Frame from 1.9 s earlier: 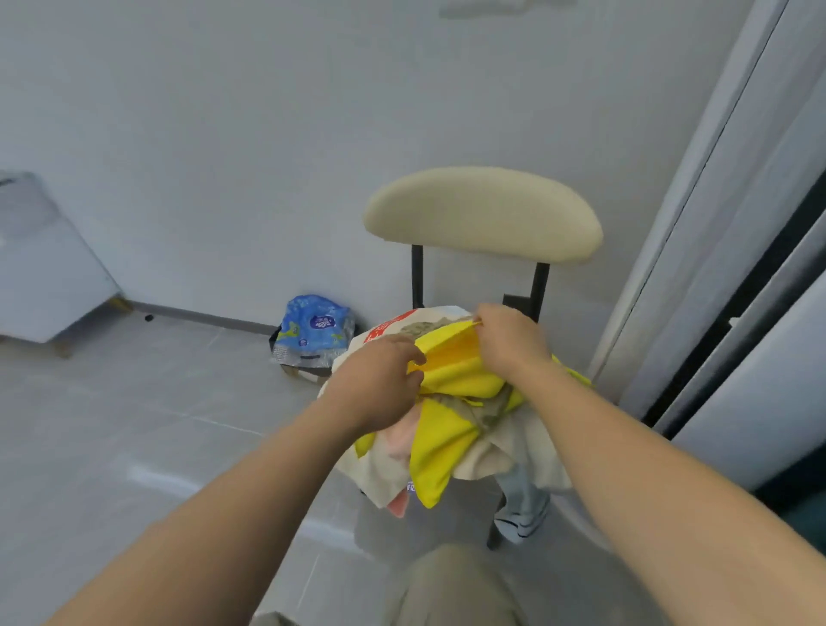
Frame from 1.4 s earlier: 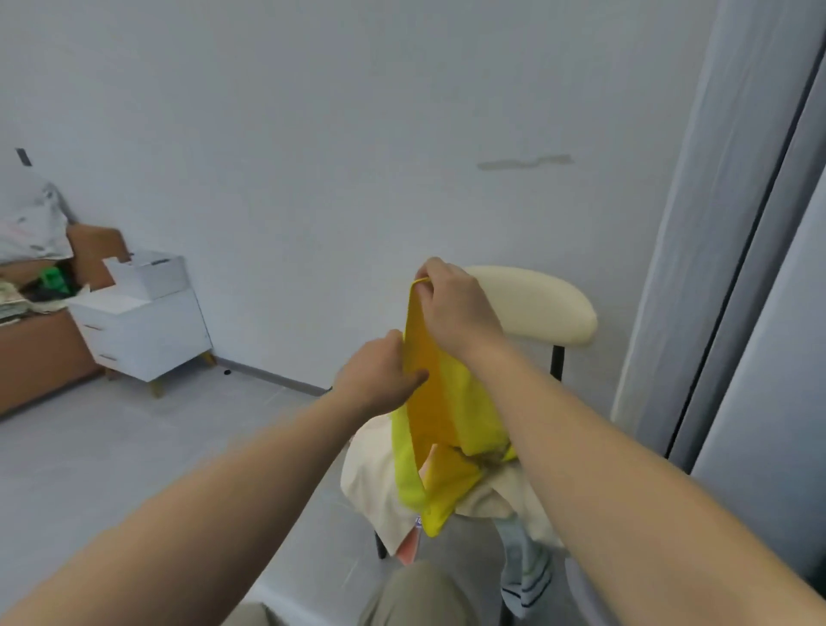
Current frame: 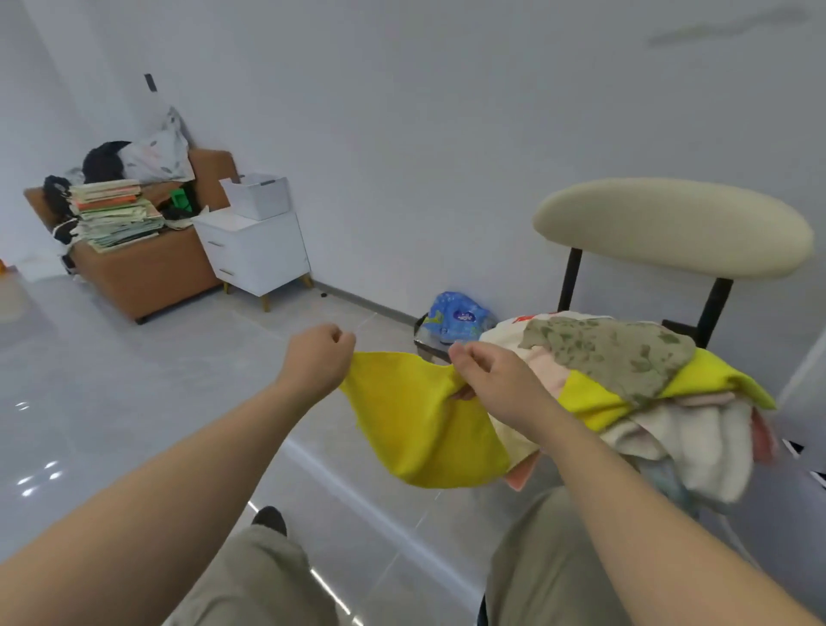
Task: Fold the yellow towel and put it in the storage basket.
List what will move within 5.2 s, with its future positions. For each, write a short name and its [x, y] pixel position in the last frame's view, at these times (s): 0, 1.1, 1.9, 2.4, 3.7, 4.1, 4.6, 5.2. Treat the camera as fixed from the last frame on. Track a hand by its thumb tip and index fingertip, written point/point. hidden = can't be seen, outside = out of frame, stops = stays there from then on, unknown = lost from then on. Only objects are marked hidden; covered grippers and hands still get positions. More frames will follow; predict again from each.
yellow towel: [426, 419] [374, 467] [417, 507] [394, 488] [377, 482] [365, 473] [370, 475] [373, 473]
left hand: [343, 334]/[338, 358] [331, 408]/[355, 387] [411, 474]/[409, 472] [366, 440]/[404, 430] [382, 445]/[358, 431] [367, 427]/[356, 409] [376, 426]/[362, 409] [376, 427]/[362, 407]
right hand: [450, 346]/[459, 378] [414, 518]/[394, 496] [414, 471]/[427, 447] [404, 492]/[403, 442] [395, 502]/[405, 501] [410, 517]/[403, 505] [420, 518]/[388, 504] [421, 496]/[409, 499]

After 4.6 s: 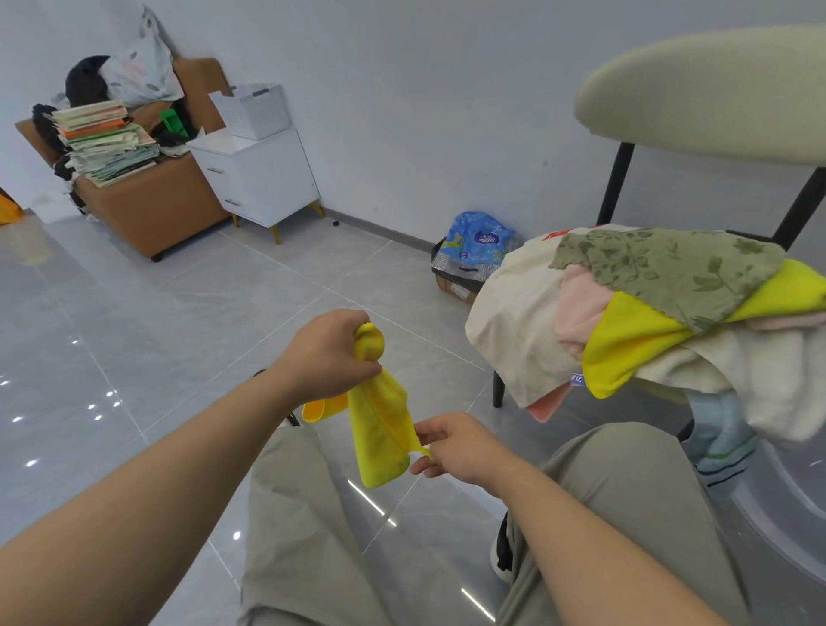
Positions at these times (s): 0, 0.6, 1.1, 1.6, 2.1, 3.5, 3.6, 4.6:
yellow towel: [377, 413] [380, 411] [380, 405] [382, 401] [391, 406] [393, 415] [397, 425] [409, 418]
left hand: [380, 360]/[364, 341] [380, 361]/[364, 339] [384, 357]/[368, 341] [387, 357]/[367, 343] [401, 354]/[378, 339] [308, 375]/[320, 345] [310, 380]/[330, 350] [318, 396]/[347, 391]
right hand: [435, 456]/[400, 441] [436, 432]/[423, 437] [396, 471]/[399, 443] [406, 455]/[401, 441] [406, 448]/[423, 447] [472, 370]/[503, 400] [473, 369]/[508, 398] [504, 379]/[501, 388]

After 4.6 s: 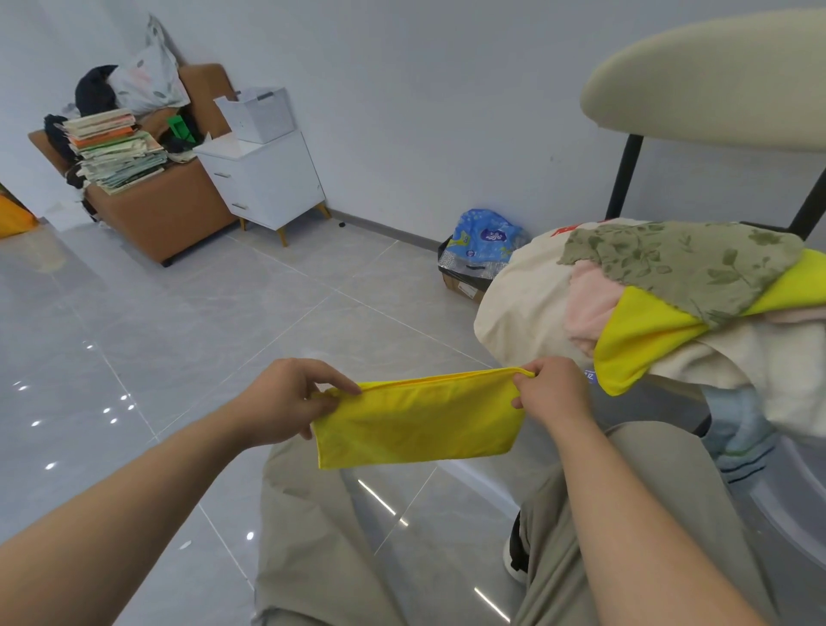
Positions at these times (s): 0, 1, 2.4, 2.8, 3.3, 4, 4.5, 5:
yellow towel: [419, 418] [423, 414] [426, 437] [431, 443] [436, 443] [417, 439] [425, 449] [430, 453]
left hand: [328, 398]/[356, 391] [341, 389]/[329, 389] [397, 357]/[392, 359] [463, 375]/[461, 376] [442, 371]/[443, 377] [416, 367]/[419, 362] [433, 371]/[435, 371] [447, 378]/[448, 379]
right hand: [514, 377]/[511, 386] [515, 372]/[511, 383] [478, 376]/[483, 367] [461, 384]/[482, 363] [450, 378]/[461, 375] [453, 403]/[449, 393] [449, 394]/[447, 383] [448, 392]/[451, 363]

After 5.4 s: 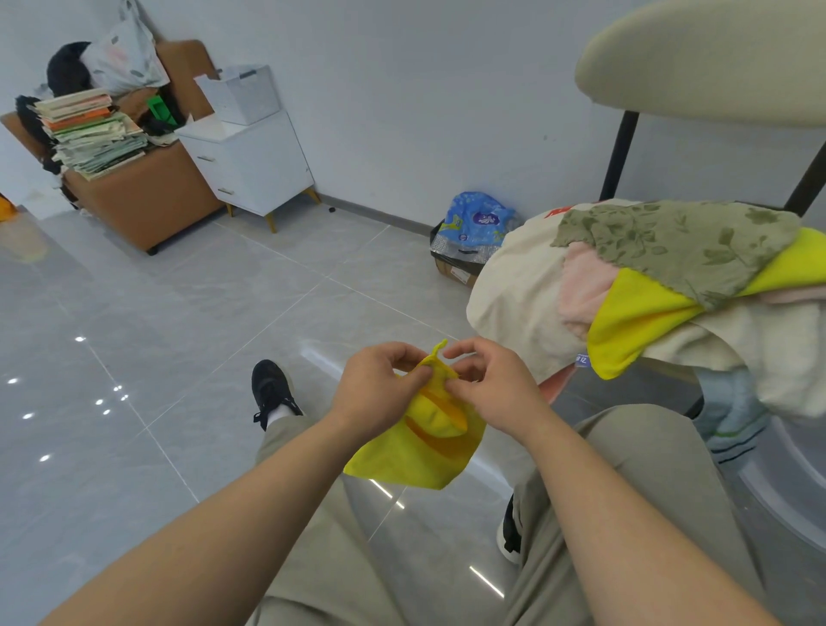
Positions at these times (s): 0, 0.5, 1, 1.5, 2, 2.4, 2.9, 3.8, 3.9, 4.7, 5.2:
yellow towel: [421, 432] [417, 440] [413, 396] [408, 390] [394, 391] [389, 400] [406, 425] [429, 454] [426, 447] [417, 431] [425, 437]
left hand: [429, 366]/[430, 361] [438, 375]/[432, 376] [337, 373]/[348, 356] [308, 374]/[313, 371] [302, 365]/[299, 371] [297, 370]/[294, 375] [316, 417]/[306, 402] [397, 393]/[405, 392] [393, 398]/[414, 405] [407, 398]/[408, 395] [406, 408]/[408, 402]
right hand: [444, 383]/[444, 360] [432, 375]/[433, 370] [499, 337]/[497, 339] [499, 332]/[500, 348] [477, 364]/[489, 357] [473, 369]/[488, 371] [459, 414]/[503, 409] [445, 403]/[428, 408] [455, 410]/[427, 406] [433, 389]/[439, 416] [481, 389]/[487, 397]

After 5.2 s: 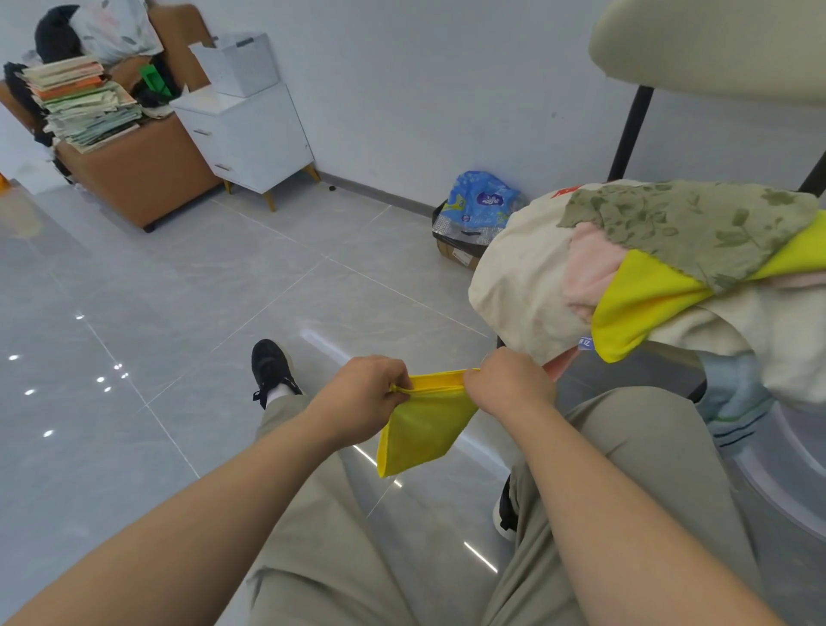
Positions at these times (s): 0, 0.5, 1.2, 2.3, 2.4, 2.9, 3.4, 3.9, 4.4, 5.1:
yellow towel: [426, 417] [445, 431] [395, 397] [419, 413] [418, 417] [419, 373] [427, 370] [402, 390] [416, 421] [440, 389]
left hand: [407, 388]/[409, 382] [413, 389]/[412, 382] [350, 344]/[358, 348] [418, 397]/[409, 393] [418, 401]/[407, 392] [370, 370]/[346, 352] [363, 375]/[352, 362] [361, 357]/[353, 321] [404, 385]/[397, 356] [394, 418]/[392, 402]
right hand: [483, 370]/[489, 378] [499, 357]/[504, 361] [433, 371]/[439, 347] [424, 353]/[434, 356] [429, 345]/[440, 349] [467, 308]/[475, 317] [484, 304]/[494, 331] [451, 382]/[445, 348] [414, 376]/[417, 370] [442, 345]/[437, 340]

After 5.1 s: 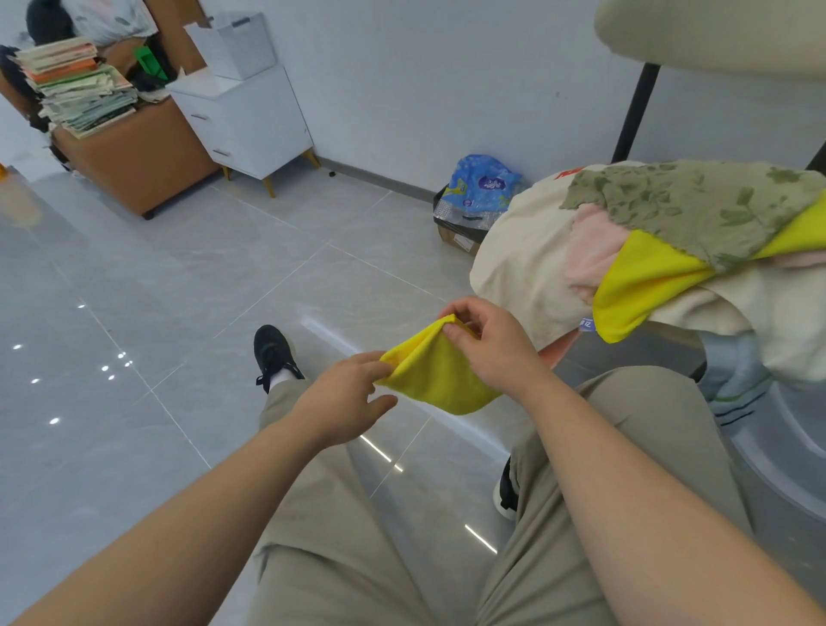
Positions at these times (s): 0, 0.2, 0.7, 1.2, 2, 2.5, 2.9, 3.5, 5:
yellow towel: [441, 369] [444, 370] [433, 374] [430, 374] [401, 360] [403, 414] [389, 361] [419, 370] [434, 356]
left hand: [397, 397]/[394, 382] [390, 386]/[390, 377] [397, 347]/[383, 344] [377, 322]/[379, 338] [336, 310]/[341, 317] [383, 382]/[393, 391] [346, 328]/[361, 332] [371, 349]/[371, 355] [350, 310]/[372, 338]
right hand: [443, 325]/[438, 320] [456, 318]/[451, 314] [471, 305]/[469, 307] [468, 299]/[467, 298] [427, 344]/[429, 339] [420, 374]/[418, 363] [439, 357]/[429, 340] [461, 330]/[463, 330] [523, 287]/[498, 326]

